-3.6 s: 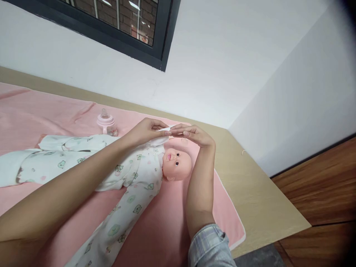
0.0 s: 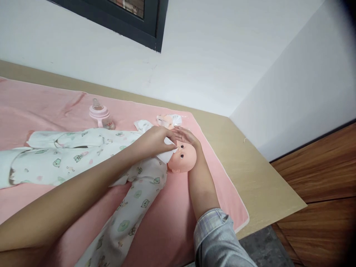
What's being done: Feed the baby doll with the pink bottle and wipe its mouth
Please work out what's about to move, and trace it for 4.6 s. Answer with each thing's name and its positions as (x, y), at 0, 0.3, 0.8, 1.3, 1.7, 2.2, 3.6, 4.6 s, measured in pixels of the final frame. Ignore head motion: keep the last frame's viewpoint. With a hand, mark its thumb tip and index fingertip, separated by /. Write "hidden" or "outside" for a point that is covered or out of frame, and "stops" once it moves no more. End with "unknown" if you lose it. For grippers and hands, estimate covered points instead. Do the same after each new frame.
white tissue: (167, 151) (168, 151) (160, 151) (161, 151) (161, 150) (163, 148) (166, 148) (153, 122)
left hand: (174, 147)/(176, 148) (175, 145)/(176, 146) (170, 148)/(171, 150) (167, 149)/(170, 152) (167, 146)/(169, 148) (170, 143)/(170, 145) (175, 141)/(175, 143) (157, 114)/(161, 112)

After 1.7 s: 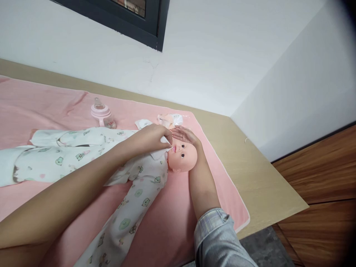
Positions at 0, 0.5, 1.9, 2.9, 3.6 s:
white tissue: (162, 149) (164, 147) (167, 147) (154, 121) (179, 116)
left hand: (168, 145)/(170, 148) (170, 142)/(171, 144) (176, 140)/(176, 143) (158, 113)/(162, 111) (111, 74)/(116, 79)
right hand: (178, 127)/(176, 127) (178, 128)/(176, 127) (178, 127)/(176, 126) (163, 125)/(154, 122) (182, 115)/(180, 110)

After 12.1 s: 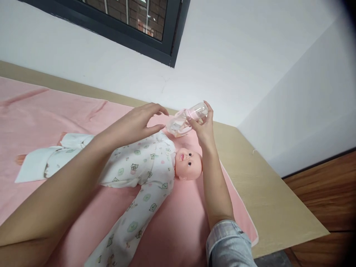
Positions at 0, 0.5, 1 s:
pink baby bottle: (184, 122) (167, 122) (148, 113)
clear bottle cap: (200, 111) (182, 111) (208, 111)
left hand: (166, 125)/(168, 115) (170, 133)/(170, 106) (147, 121)/(150, 104)
right hand: (188, 118)/(204, 101) (168, 122)/(185, 97) (201, 114)/(214, 103)

